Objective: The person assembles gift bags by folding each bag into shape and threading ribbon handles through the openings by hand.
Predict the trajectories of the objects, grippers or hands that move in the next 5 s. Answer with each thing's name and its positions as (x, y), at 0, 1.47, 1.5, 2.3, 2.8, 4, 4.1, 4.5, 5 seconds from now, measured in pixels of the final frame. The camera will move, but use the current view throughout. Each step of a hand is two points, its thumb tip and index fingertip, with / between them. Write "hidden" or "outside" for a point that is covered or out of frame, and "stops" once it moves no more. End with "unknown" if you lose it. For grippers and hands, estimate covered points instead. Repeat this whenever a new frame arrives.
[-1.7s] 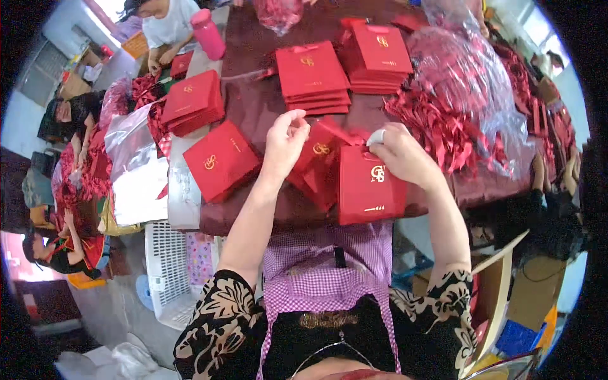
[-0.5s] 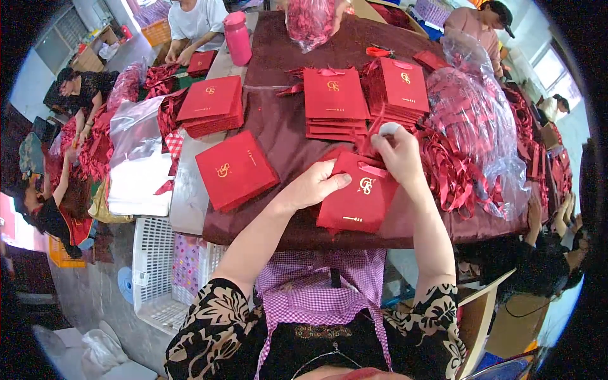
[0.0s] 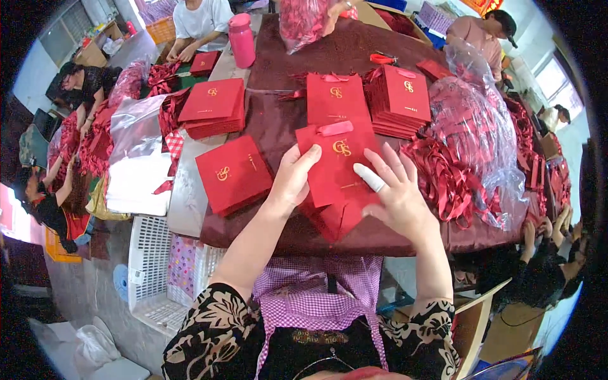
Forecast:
red paper gift bag with gold logo: (340, 161) (359, 172) (360, 171) (415, 85) (338, 94) (334, 111) (335, 113) (335, 111) (341, 107)
left hand: (316, 147)/(325, 138) (299, 131)/(312, 136) (298, 131)/(311, 136) (303, 137)/(309, 139) (309, 145)/(314, 143) (334, 153)/(337, 107) (333, 154)/(336, 111) (336, 151)/(344, 122) (338, 149)/(346, 117)
right hand: (373, 203)/(363, 163) (386, 185)/(372, 173) (387, 185)/(374, 173) (436, 109)/(433, 96) (363, 107)/(346, 92) (314, 86)/(326, 87) (314, 89)/(327, 90) (317, 89)/(327, 82) (344, 95)/(346, 81)

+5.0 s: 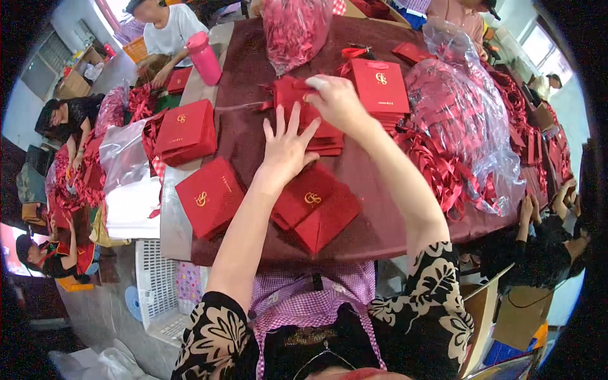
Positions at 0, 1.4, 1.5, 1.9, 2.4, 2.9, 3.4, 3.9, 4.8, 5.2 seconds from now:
red paper gift bag with gold logo: (318, 206) (318, 200) (317, 200) (317, 200) (316, 207) (314, 208) (314, 207) (315, 208) (314, 209) (317, 221)
left hand: (312, 153)/(315, 119) (307, 171)/(297, 167) (304, 173)/(297, 169) (296, 175)/(295, 170) (305, 184)/(309, 175) (306, 185)/(311, 176) (305, 183)/(310, 174) (305, 184)/(310, 176) (310, 187)/(317, 178) (312, 191)/(317, 182)
right hand: (309, 98)/(309, 83) (376, 139)/(380, 135) (377, 137)/(380, 135) (365, 144)/(364, 136) (330, 188)/(332, 183) (331, 189)/(332, 185) (331, 192)/(331, 188) (332, 196)/(332, 192) (331, 187)/(333, 184) (328, 196)/(328, 190)

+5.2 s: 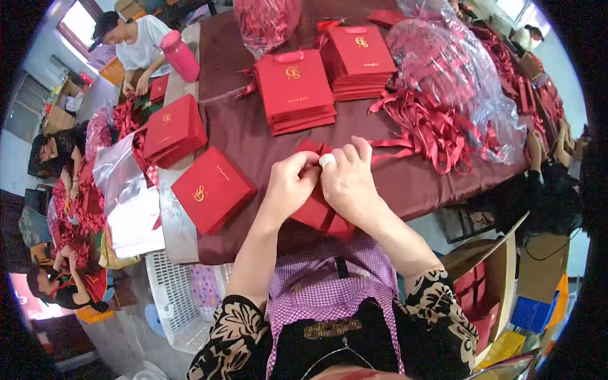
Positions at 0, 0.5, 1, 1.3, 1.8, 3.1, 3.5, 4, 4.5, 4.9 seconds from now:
red paper gift bag with gold logo: (323, 198) (331, 192) (339, 196) (334, 201) (328, 196) (330, 187) (339, 176) (336, 179) (342, 176) (341, 175)
red satin ribbon handle: (388, 149) (391, 150) (343, 165) (347, 165) (331, 154) (348, 146) (358, 136) (344, 147) stops
left hand: (312, 166)/(316, 156) (319, 162)/(323, 151) (323, 159)/(325, 154) (300, 144)/(303, 146) (268, 134)/(272, 133) (300, 166)/(291, 166) (303, 160)/(299, 155) (305, 167)/(309, 158) (309, 169)/(313, 159) (312, 173)/(317, 162)
right hand: (331, 169)/(329, 162) (336, 164)/(336, 157) (340, 157)/(330, 145) (347, 152)/(346, 148) (345, 147)/(345, 145) (372, 131)/(381, 127) (387, 105)/(375, 93) (340, 171)/(339, 163) (336, 181)/(338, 174) (330, 180)/(334, 175)

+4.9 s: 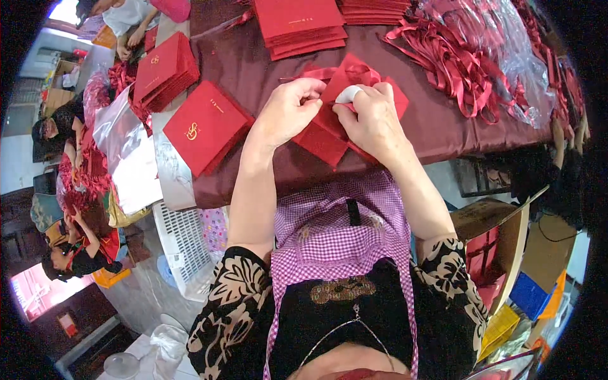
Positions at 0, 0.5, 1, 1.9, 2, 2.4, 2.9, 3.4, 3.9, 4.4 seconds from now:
red paper gift bag with gold logo: (353, 104) (361, 105) (382, 120) (378, 103) (377, 99) (379, 104) (385, 112) (362, 121) (373, 106) (360, 115)
red satin ribbon handle: (359, 74) (348, 67) (355, 72) (370, 83) (371, 84) (370, 90) (378, 90) (334, 84) (327, 49) (344, 65)
left hand: (320, 101)/(325, 89) (327, 100)/(328, 91) (351, 93)/(345, 92) (356, 88)/(358, 82) (360, 85)/(360, 82) (354, 82)/(354, 78) (359, 83)/(362, 78) (306, 61)/(313, 65) (296, 65)/(307, 69) (339, 97)/(350, 92)
right hand: (340, 109)/(345, 104) (342, 100)/(344, 101) (359, 80)/(367, 79) (368, 79)/(364, 70) (365, 67)/(353, 54) (359, 72)/(352, 69) (370, 75)/(364, 73) (370, 89)/(366, 88) (371, 70)/(367, 68) (327, 44)/(333, 47)

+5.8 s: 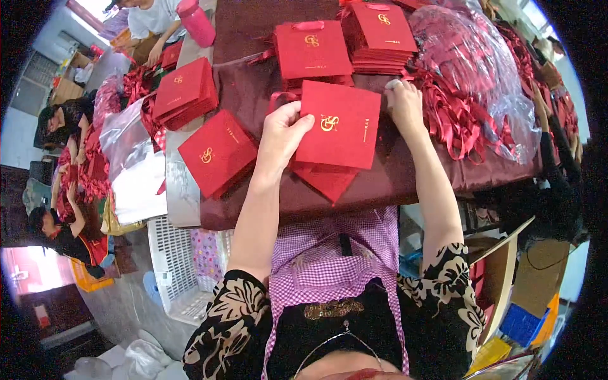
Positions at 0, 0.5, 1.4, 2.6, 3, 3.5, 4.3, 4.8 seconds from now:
red paper gift bag with gold logo: (338, 125) (341, 131) (335, 141) (353, 173) (360, 170) (379, 176) (363, 183) (369, 181)
red satin ribbon handle: (282, 97) (287, 99) (292, 102) (328, 116) (326, 116) hidden hidden hidden
red satin ribbon handle: hidden (415, 89) (401, 122) (407, 145) (404, 143) (402, 186) (386, 149) (385, 148)
left hand: (311, 118)/(315, 106) (314, 121)/(314, 116) (322, 124)/(318, 115) (336, 140)/(338, 125) (337, 134)/(340, 127) (356, 144)/(358, 139) (304, 113)/(310, 113) (331, 161)/(330, 153)
right hand: (388, 90)/(391, 85) (380, 91)/(381, 84) (338, 115)/(341, 113) (347, 142)/(353, 135) (354, 139)/(357, 140) (379, 131)/(369, 120) (381, 135)/(378, 133) (369, 132)/(362, 128)

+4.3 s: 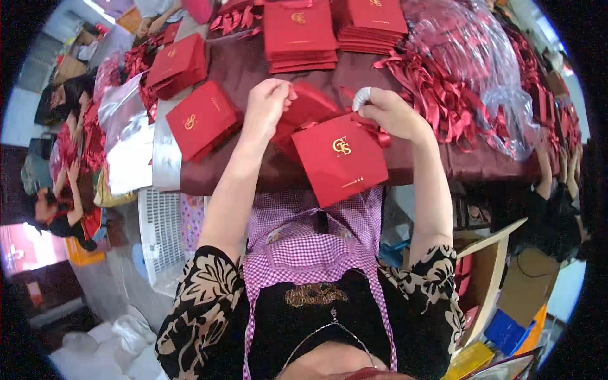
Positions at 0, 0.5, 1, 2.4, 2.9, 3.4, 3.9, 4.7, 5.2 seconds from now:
red paper gift bag with gold logo: (340, 159) (346, 156) (331, 138) (346, 117) (348, 117) (352, 115) (358, 124) (360, 151) (359, 161)
red satin ribbon handle: (366, 125) (365, 124) (357, 104) (344, 100) (343, 101) (347, 102) (350, 108) (352, 152) (349, 151)
left hand: (285, 87)/(291, 88) (307, 134)/(307, 126) (295, 117)/(293, 111) (307, 120)/(315, 112) (309, 126)/(317, 116) (312, 127)/(315, 114) (313, 130)/(320, 122) (341, 137)/(338, 135) (336, 142)/(342, 137)
right hand: (360, 111)/(357, 109) (347, 106)/(341, 103) (395, 106)/(392, 99) (332, 133)/(332, 125) (330, 129)/(331, 124) (332, 131)/(336, 128) (332, 137)/(336, 135) (355, 132)/(350, 124) (350, 131)/(345, 126)

